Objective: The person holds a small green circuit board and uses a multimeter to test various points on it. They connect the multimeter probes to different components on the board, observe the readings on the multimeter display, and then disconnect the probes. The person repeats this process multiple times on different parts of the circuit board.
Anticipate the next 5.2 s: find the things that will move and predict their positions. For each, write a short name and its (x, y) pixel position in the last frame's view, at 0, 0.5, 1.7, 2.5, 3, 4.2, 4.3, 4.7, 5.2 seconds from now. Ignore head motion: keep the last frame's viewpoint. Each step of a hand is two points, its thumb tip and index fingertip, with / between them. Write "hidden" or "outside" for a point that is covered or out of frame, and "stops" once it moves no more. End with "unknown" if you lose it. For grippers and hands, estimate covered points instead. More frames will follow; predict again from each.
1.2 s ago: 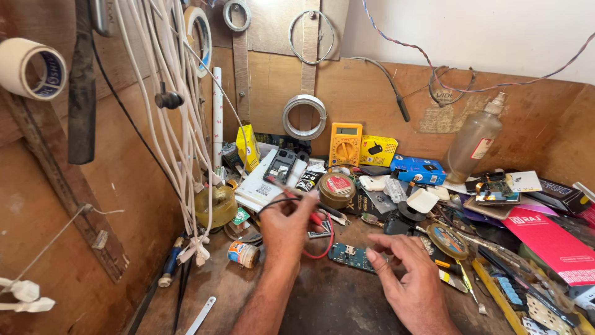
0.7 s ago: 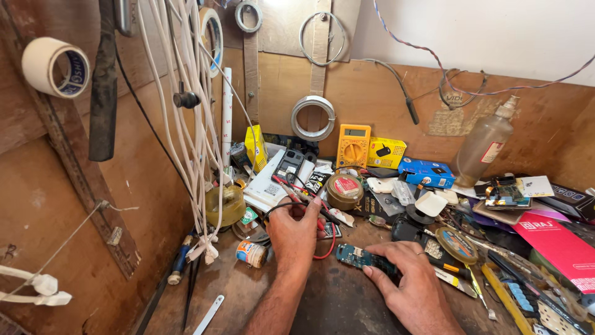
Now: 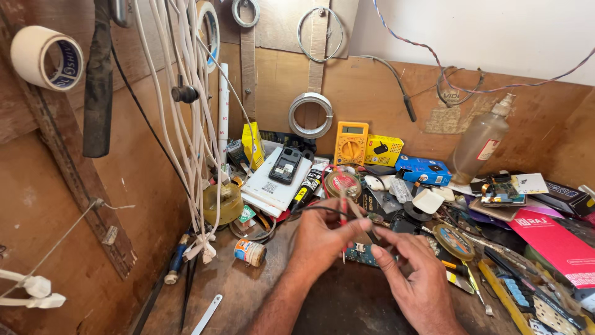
red multimeter probe: (343, 212) (320, 195) (333, 206) (329, 205) (330, 208) (329, 207) (330, 208) (330, 208) (326, 204)
black and grey multimeter probe: (361, 220) (404, 219) (410, 238) (404, 243) (401, 244) stops
left hand: (366, 222)/(361, 218) (343, 215)/(341, 204) (352, 229)/(348, 220) stops
right hand: (376, 254)/(381, 234) (396, 241)/(395, 230) (380, 246)/(383, 244) (377, 255)/(378, 250) (376, 255)/(375, 250) stops

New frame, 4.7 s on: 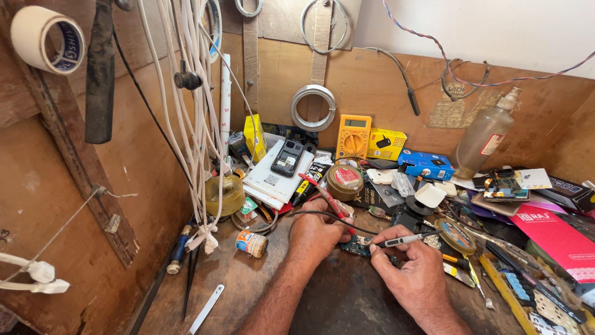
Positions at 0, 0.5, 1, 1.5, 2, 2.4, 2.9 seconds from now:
red multimeter probe: (331, 201) (327, 197) (328, 194) (329, 195) (337, 207) (327, 198) (319, 198)
black and grey multimeter probe: (401, 241) (400, 240) (407, 222) (405, 215) (386, 208) (365, 210) (330, 210)
left hand: (350, 220)/(347, 214) (350, 220)/(346, 213) (349, 205)/(345, 200) (341, 197)/(341, 195) (345, 208)/(349, 200) (348, 199)/(348, 196) (307, 188)/(318, 212)
right hand: (375, 251)/(376, 246) (374, 250)/(375, 245) (389, 234)/(395, 221) (389, 235)/(394, 217) (387, 235)/(392, 220) (388, 233)/(389, 218) (388, 235)/(390, 227)

